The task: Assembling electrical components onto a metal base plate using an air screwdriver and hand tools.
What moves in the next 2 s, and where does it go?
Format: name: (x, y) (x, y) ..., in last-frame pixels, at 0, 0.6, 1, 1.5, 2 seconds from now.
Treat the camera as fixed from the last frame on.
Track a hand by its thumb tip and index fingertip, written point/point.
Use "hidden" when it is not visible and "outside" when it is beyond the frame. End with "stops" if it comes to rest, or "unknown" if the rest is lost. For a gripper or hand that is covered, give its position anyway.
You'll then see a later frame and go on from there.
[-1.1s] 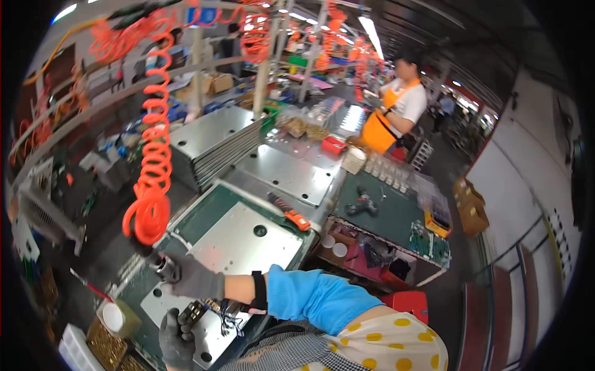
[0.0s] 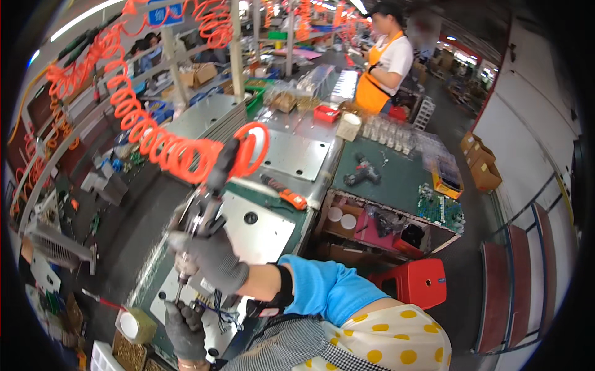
air screwdriver with orange coiled hose: (203, 218) (283, 189) (238, 235) (202, 252) (201, 262)
small transformer with blue and black wires: (198, 310) (210, 287) (216, 283) (220, 293) hidden
left hand: (166, 301)/(180, 310) (211, 287)/(182, 272) (235, 296)/(201, 269) (235, 300)/(212, 282) (234, 301)/(205, 280)
right hand: (174, 239)/(175, 221) (254, 202)/(248, 180) (217, 262)/(211, 240) (203, 282)/(184, 258) (207, 291)/(184, 268)

